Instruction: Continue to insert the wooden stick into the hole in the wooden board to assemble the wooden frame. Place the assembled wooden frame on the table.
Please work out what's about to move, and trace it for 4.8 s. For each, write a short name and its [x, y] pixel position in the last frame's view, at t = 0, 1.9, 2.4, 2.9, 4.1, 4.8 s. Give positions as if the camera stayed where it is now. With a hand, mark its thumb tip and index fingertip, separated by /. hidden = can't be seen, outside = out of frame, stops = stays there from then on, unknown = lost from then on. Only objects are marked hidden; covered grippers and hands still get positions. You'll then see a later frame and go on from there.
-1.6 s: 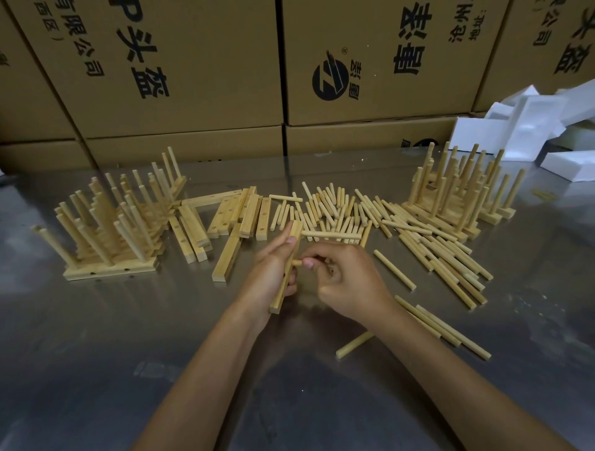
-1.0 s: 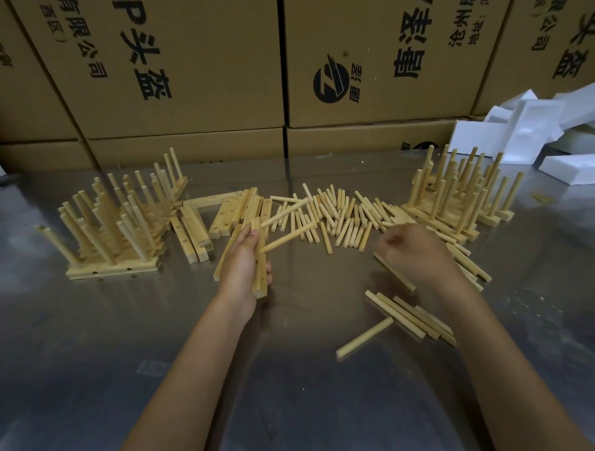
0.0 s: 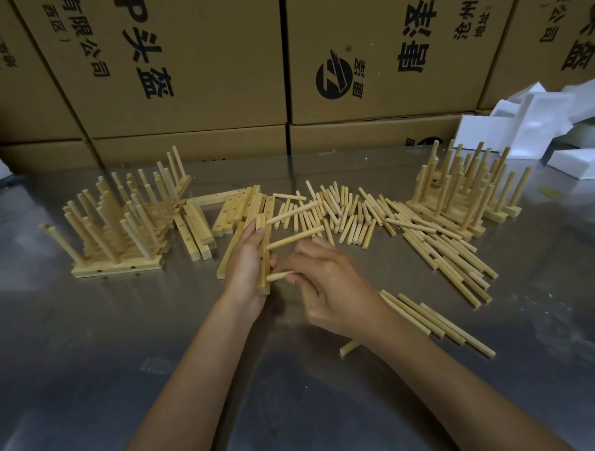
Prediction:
wooden bar with holes: [263, 255] [115, 293] [98, 276] [105, 276] stops
wooden bar with holes: [269, 210] [269, 210] [269, 210] [269, 210] [331, 214] [341, 258]
round wooden stick: [292, 213] [57, 265] [40, 257] [46, 257] stops
round wooden stick: [296, 238] [104, 260] [83, 253] stops
round wooden stick: [286, 274] [147, 256] [123, 249] stops
right hand: [292, 276]/[276, 271] [151, 282]/[162, 274] [142, 270]/[152, 259] [296, 224]/[289, 224] [366, 221]/[357, 229] [345, 246]/[340, 247]

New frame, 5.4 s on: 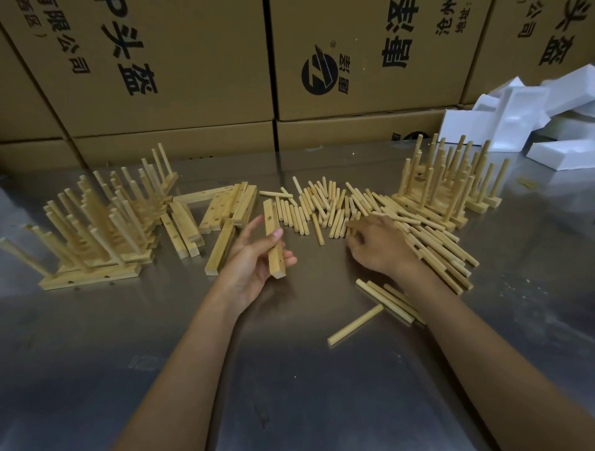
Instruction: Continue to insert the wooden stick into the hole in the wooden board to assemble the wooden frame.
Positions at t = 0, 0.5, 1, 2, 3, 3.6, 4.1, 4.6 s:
wooden bar with holes: [274, 239] [264, 244] [271, 261] [276, 264] [277, 266] [280, 265] [278, 265] [271, 260]
round wooden stick: hidden [363, 237] [312, 228] [316, 236] [314, 238] [317, 238] [324, 215] [316, 224]
left hand: [284, 235]/[269, 215] [260, 218]/[291, 231] [278, 230]/[295, 220] [289, 232]/[299, 210] [291, 233]/[301, 214] [291, 230]/[297, 213] [290, 232]/[303, 231] [282, 225]/[294, 223]
right hand: [351, 234]/[346, 223] [369, 250]/[367, 242] [310, 231]/[304, 228] [316, 229]/[306, 240] [316, 232]/[311, 248] [316, 230]/[305, 242] [324, 215]/[324, 215] [325, 227]/[326, 221]

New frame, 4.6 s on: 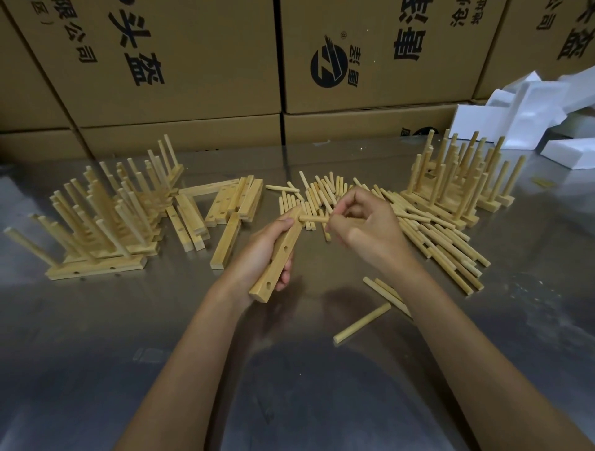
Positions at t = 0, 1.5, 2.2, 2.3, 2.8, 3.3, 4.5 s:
wooden bar with holes: [277, 256] [272, 248] [268, 252] [271, 257] [277, 259] [258, 251] [255, 250]
round wooden stick: [324, 219] [291, 206] [296, 202] [303, 212] [308, 213] [270, 200] [271, 199]
round wooden stick: hidden [366, 233] [295, 245] [290, 249] [293, 252] [280, 223] [279, 222]
left hand: [289, 220]/[301, 218] [265, 218]/[274, 225] [263, 217]/[288, 229] [267, 218]/[284, 228] [271, 223]/[287, 230] [245, 224]/[266, 232] [248, 224]/[265, 232]
right hand: [333, 223]/[334, 216] [360, 244]/[368, 243] [295, 246]/[282, 241] [298, 248]/[285, 247] [302, 251]/[292, 250] [353, 254]/[334, 217] [294, 251]/[282, 254]

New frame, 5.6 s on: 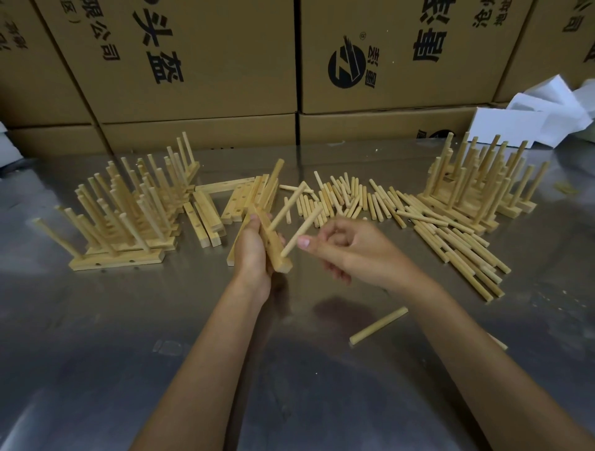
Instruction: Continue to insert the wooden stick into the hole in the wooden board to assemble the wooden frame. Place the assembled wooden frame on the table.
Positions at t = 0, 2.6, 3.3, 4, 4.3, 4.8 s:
wooden bar with holes: [271, 240] [117, 268] stops
wooden bar with holes: [236, 242] [290, 223] [286, 250] [296, 254] [298, 259] [288, 252]
round wooden stick: [270, 184] [59, 248] stops
round wooden stick: [287, 206] [104, 242] stops
round wooden stick: [301, 231] [140, 239] stops
round wooden stick: hidden hidden [352, 222] [335, 224] [337, 233] [332, 223]
left hand: [254, 218]/[275, 219] [271, 208]/[285, 206] [292, 223]/[303, 210] [308, 227]/[320, 206] [310, 232]/[321, 211] [296, 225]/[302, 205]
right hand: [295, 244]/[315, 247] [320, 233]/[309, 242] [358, 229]/[345, 222] [341, 226]/[327, 218] [341, 236]/[327, 229] [352, 204]/[345, 196]

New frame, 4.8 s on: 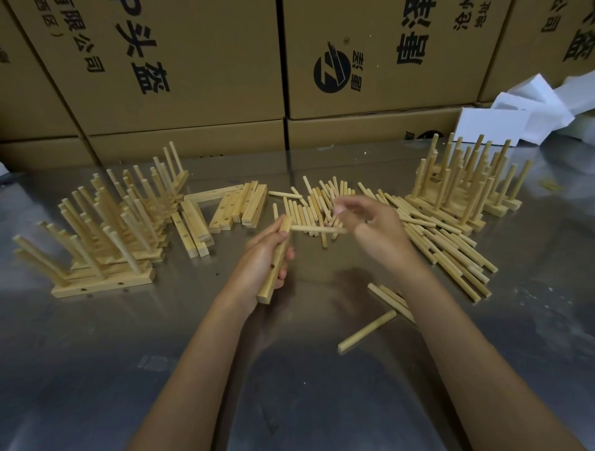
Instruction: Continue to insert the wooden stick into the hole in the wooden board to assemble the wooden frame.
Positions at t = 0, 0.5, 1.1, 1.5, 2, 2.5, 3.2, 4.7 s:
wooden bar with holes: [275, 259] [251, 255] [264, 254] [271, 258] [272, 255] [245, 252] [247, 250] [253, 244]
round wooden stick: [319, 229] [280, 217] [295, 210] [306, 219] [308, 221] [266, 210] [268, 201] [278, 202]
round wooden stick: hidden [349, 241] [289, 247] [290, 251] [299, 249] [270, 228] [271, 221] [286, 230]
left hand: [283, 232]/[288, 211] [249, 229]/[249, 212] [267, 227]/[274, 216] [274, 232]/[278, 215] [273, 225]/[274, 206] [240, 228]/[242, 214] [243, 226]/[249, 212] [243, 219]/[236, 196]
right hand: [337, 209]/[331, 201] [347, 243]/[351, 243] [290, 250]/[277, 245] [298, 251]/[285, 252] [297, 248]/[283, 245] [324, 248]/[319, 248] [292, 261]/[277, 261] [279, 268]/[269, 268]

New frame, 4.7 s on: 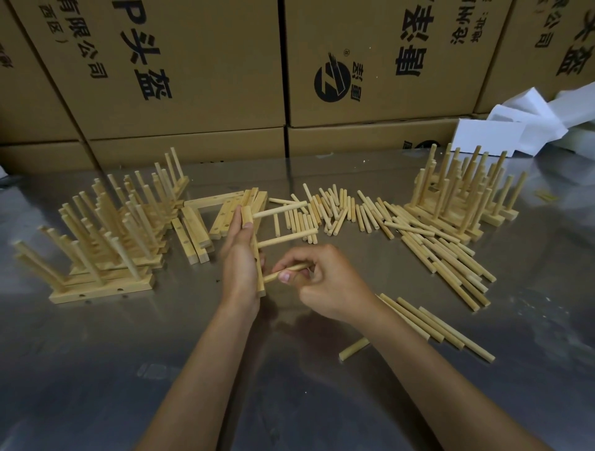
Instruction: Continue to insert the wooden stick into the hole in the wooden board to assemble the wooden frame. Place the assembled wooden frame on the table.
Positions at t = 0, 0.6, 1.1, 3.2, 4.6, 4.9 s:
wooden bar with holes: [254, 251] [250, 249] [243, 246] [92, 300] stops
wooden bar with holes: [258, 202] [258, 202] [258, 202] [226, 191] [256, 264] [260, 268]
round wooden stick: [280, 209] [279, 204] [256, 198] [25, 282] stops
round wooden stick: [287, 237] [285, 233] [267, 223] [72, 276] stops
round wooden stick: [288, 272] [281, 269] [279, 251] [113, 269] stops
left hand: [245, 226]/[238, 203] [245, 222]/[243, 201] [227, 225]/[223, 209] [240, 231]/[257, 234] [255, 228]/[263, 220] [260, 229]/[269, 221]
right hand: [281, 276]/[270, 276] [276, 274]/[266, 272] [297, 225]/[310, 231] [253, 193]/[244, 213] [337, 261]/[347, 264] [346, 264]/[354, 266]

